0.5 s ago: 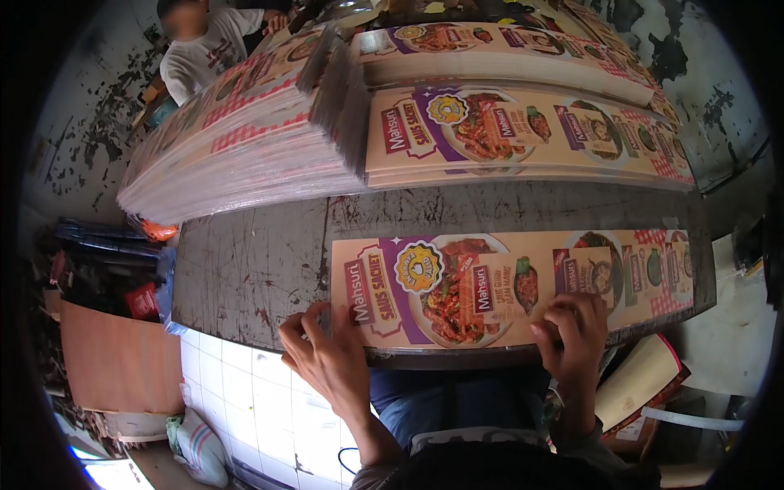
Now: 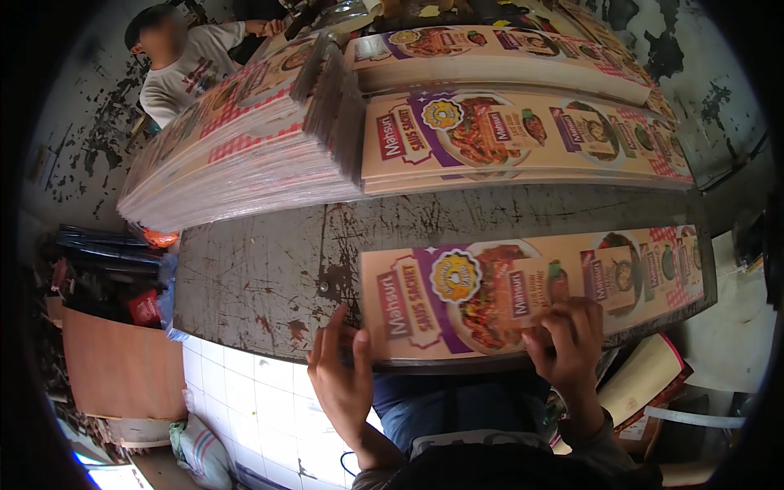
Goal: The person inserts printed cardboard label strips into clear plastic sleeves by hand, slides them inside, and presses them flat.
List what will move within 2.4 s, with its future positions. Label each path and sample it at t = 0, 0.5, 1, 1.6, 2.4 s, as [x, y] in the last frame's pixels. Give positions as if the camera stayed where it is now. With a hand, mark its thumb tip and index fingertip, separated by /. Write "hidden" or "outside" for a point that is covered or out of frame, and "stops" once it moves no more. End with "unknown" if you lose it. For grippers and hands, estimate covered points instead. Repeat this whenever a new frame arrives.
printed label strip in clear plastic sleeve: [548, 292] [560, 292] [566, 291] [567, 289] [562, 284]
left hand: [359, 326]/[343, 313] [402, 330]/[373, 300] [402, 324]/[370, 300] [407, 290]/[373, 234] [396, 357]/[396, 306]
right hand: [528, 334]/[546, 323] [516, 337]/[555, 295] [514, 338]/[552, 283] unknown

